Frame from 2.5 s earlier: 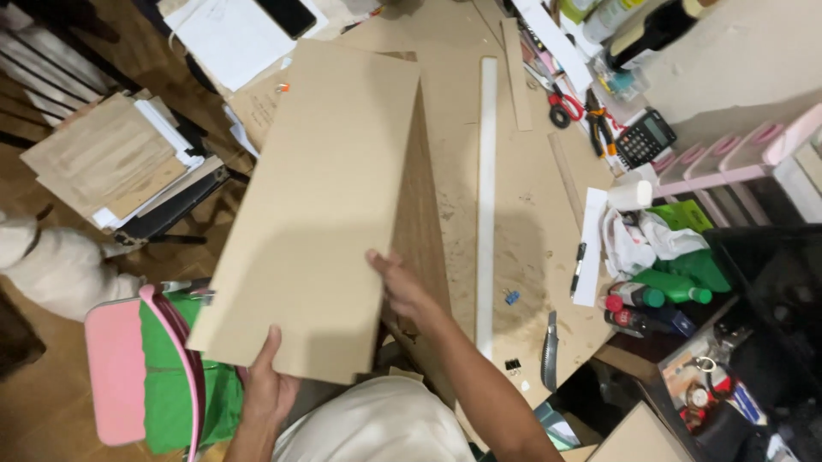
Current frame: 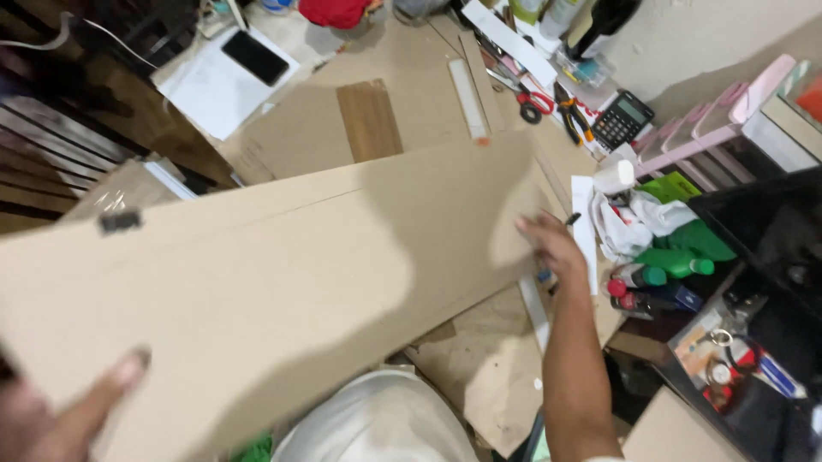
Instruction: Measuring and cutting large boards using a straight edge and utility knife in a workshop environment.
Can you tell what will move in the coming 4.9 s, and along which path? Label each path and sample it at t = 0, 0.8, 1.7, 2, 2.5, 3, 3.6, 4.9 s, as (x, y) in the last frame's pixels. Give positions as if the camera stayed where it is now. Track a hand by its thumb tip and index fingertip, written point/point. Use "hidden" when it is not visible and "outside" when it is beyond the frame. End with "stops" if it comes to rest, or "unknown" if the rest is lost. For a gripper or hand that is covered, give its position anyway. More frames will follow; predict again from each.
beige boards held together with binder clips: (308, 282) (464, 226) (470, 224) (474, 222) (476, 219) (425, 190) (380, 188) (369, 189)
left hand: (175, 442)/(145, 339) (414, 117)/(402, 62) (422, 107)/(418, 72) (426, 109)/(419, 79) (426, 105)/(420, 84) (385, 71)/(381, 48) (350, 92)/(351, 69) (345, 100)/(346, 88)
right hand: (521, 218)/(539, 213) (535, 394)/(564, 400) (531, 390)/(538, 394) (527, 394)/(531, 398) (531, 393)/(530, 396) (464, 354)/(464, 380) (421, 323)/(429, 347) (408, 338)/(414, 343)

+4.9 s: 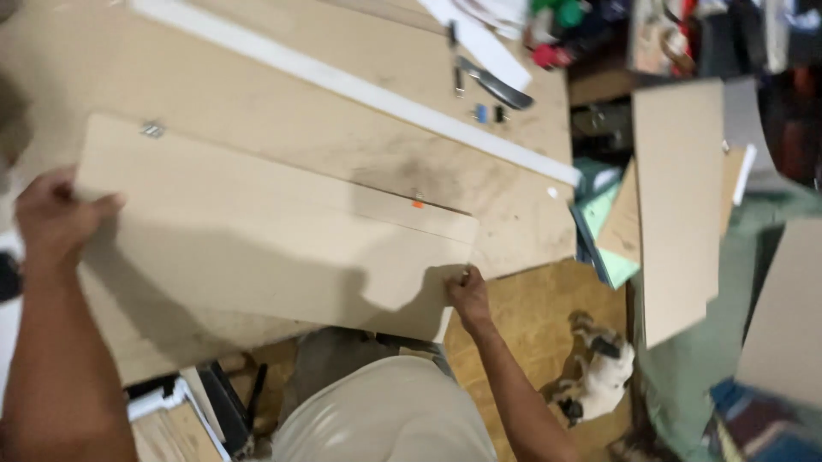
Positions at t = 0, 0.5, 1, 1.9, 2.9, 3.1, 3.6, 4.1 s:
beige boards held together with binder clips: (276, 234) (265, 244) (264, 246) (270, 243) (364, 146) (366, 145) (385, 142) (301, 250)
right hand: (451, 280)/(456, 274) (443, 280)/(457, 268) (440, 283)/(455, 269) (454, 279)/(450, 280) (561, 217)/(560, 211) (554, 213)/(552, 208) (565, 227)/(567, 229) (450, 283)/(453, 280)

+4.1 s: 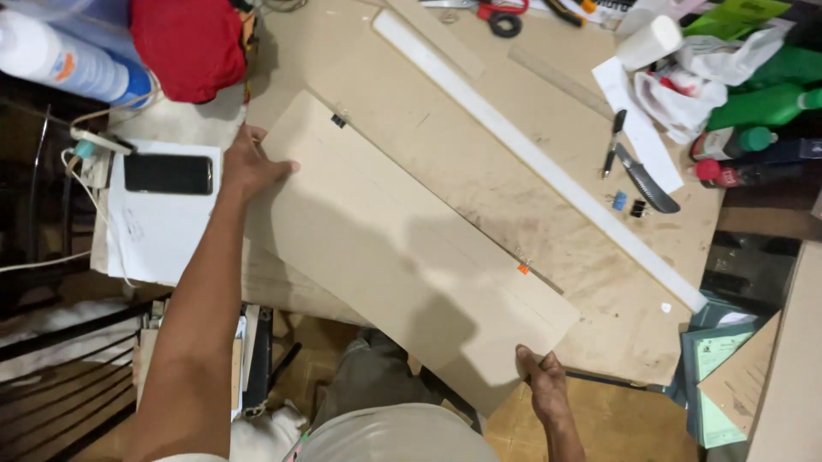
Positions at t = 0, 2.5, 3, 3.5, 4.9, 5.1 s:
beige boards held together with binder clips: (405, 254) (381, 214) (383, 215) (400, 212) (384, 248) (386, 252)
right hand: (522, 349)/(524, 348) (519, 310)/(529, 311) (525, 311)/(535, 313) (526, 310)/(549, 307) (402, 258)/(386, 250) (405, 256)/(392, 246)

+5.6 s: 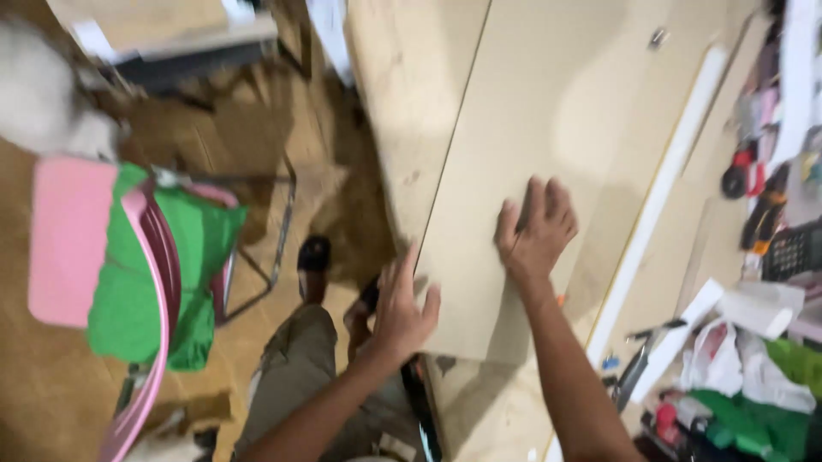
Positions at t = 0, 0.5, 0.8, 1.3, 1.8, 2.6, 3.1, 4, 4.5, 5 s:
beige boards held together with binder clips: (539, 148) (534, 152) (534, 122) (540, 99) (550, 68) (549, 61) (550, 65) (547, 87) (535, 118) (524, 135)
left hand: (436, 285)/(414, 242) (502, 32)/(477, 3) outside outside outside outside outside (475, 54)/outside (448, 164)/(442, 124) (436, 174)/(432, 134)
right hand: (508, 204)/(533, 181) (514, 194)/(539, 171) (510, 192)/(536, 170) (635, 70)/(635, 79) (635, 47)/(629, 60) (635, 29)/(641, 51) (633, 38)/(639, 52) (511, 84)/(545, 50) (496, 112)/(530, 83) (495, 114)/(530, 81)

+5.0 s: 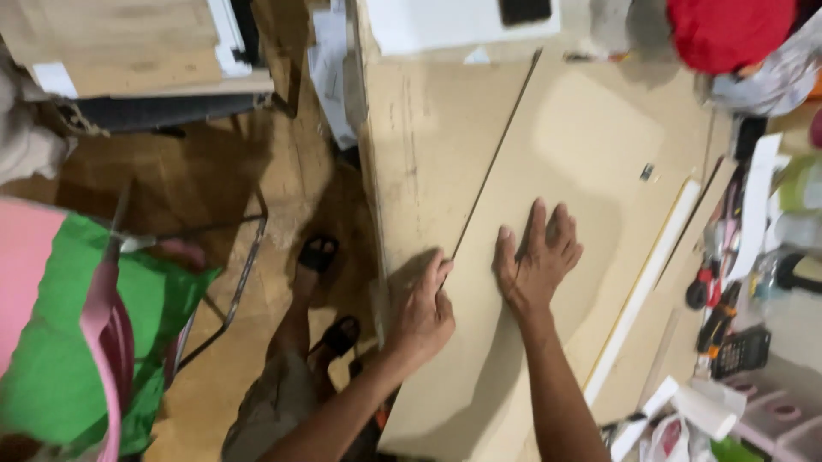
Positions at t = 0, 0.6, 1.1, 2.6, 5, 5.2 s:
beige boards held together with binder clips: (533, 263) (532, 254) (527, 270) (545, 257) (686, 404) (746, 427)
left hand: (444, 294)/(441, 248) (387, 449)/(381, 403) (362, 449)/(381, 409) (471, 314)/(444, 267) unknown
right hand: (503, 230)/(539, 202) (510, 222)/(541, 199) (500, 285)/(526, 260) (496, 284)/(527, 259) outside outside

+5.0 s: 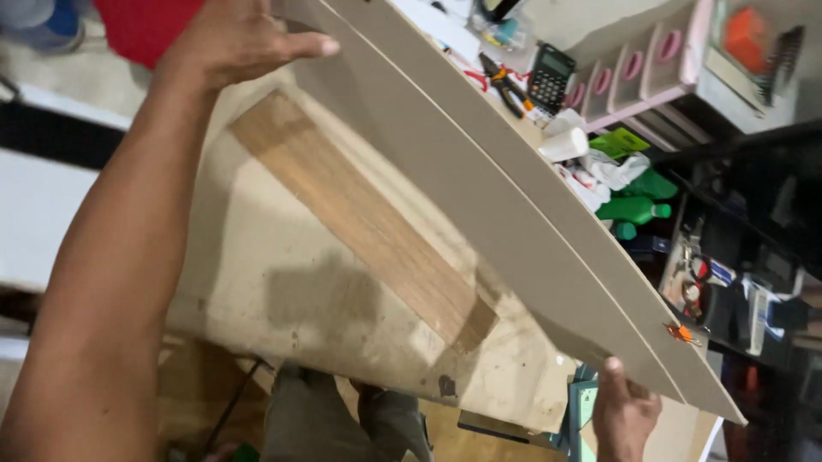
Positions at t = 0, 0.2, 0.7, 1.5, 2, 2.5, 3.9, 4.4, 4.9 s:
beige boards held together with binder clips: (501, 199) (495, 202) (483, 185) (469, 184) (353, 283) (354, 271) (365, 259) (371, 259) (345, 248)
right hand: (610, 361)/(606, 409) (584, 340)/(597, 340) (581, 331)/(596, 318) (561, 358)/(569, 362) unknown

